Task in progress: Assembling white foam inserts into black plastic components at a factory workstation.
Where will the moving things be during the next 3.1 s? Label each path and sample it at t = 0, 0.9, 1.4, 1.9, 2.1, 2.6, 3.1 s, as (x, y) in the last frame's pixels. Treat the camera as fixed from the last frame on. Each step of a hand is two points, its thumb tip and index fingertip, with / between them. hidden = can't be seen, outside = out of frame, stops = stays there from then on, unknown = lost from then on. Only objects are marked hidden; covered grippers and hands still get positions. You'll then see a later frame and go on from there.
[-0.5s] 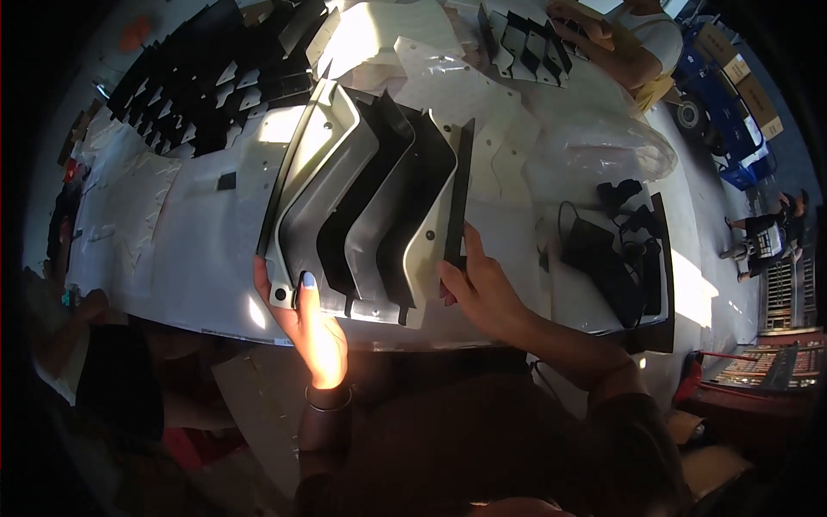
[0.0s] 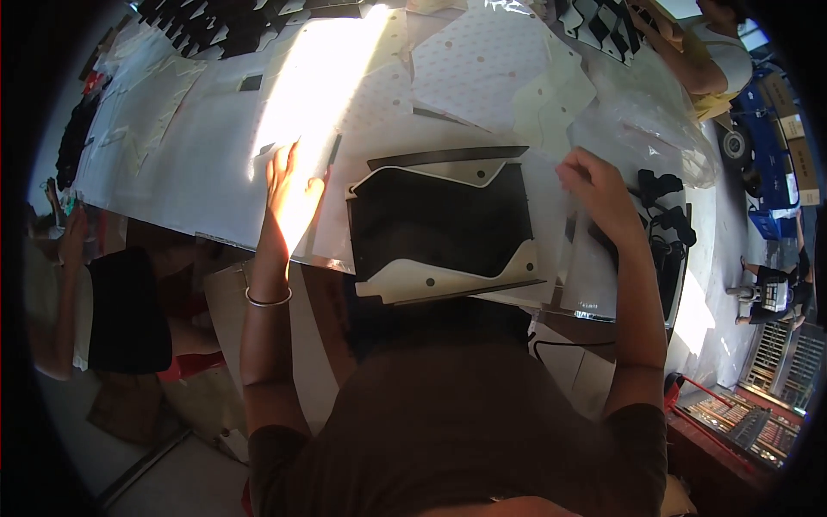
white zigzag foam insert: (552, 98) (660, 99) (684, 107) (327, 173) (336, 183) (404, 202) (428, 191)
left hand: (312, 174)/(310, 133) (491, 137)/(501, 130) (579, 175)/(576, 120) (344, 198)/(353, 173) (335, 206)/(328, 173) (371, 209)/(362, 164) (365, 205)/(356, 163)
right hand: (560, 171)/(569, 180) (732, 123)/(722, 119) (742, 121)/(690, 96) (517, 221)/(504, 206) (488, 241)/(484, 232) (514, 202)/(506, 209) (525, 208)/(530, 207)

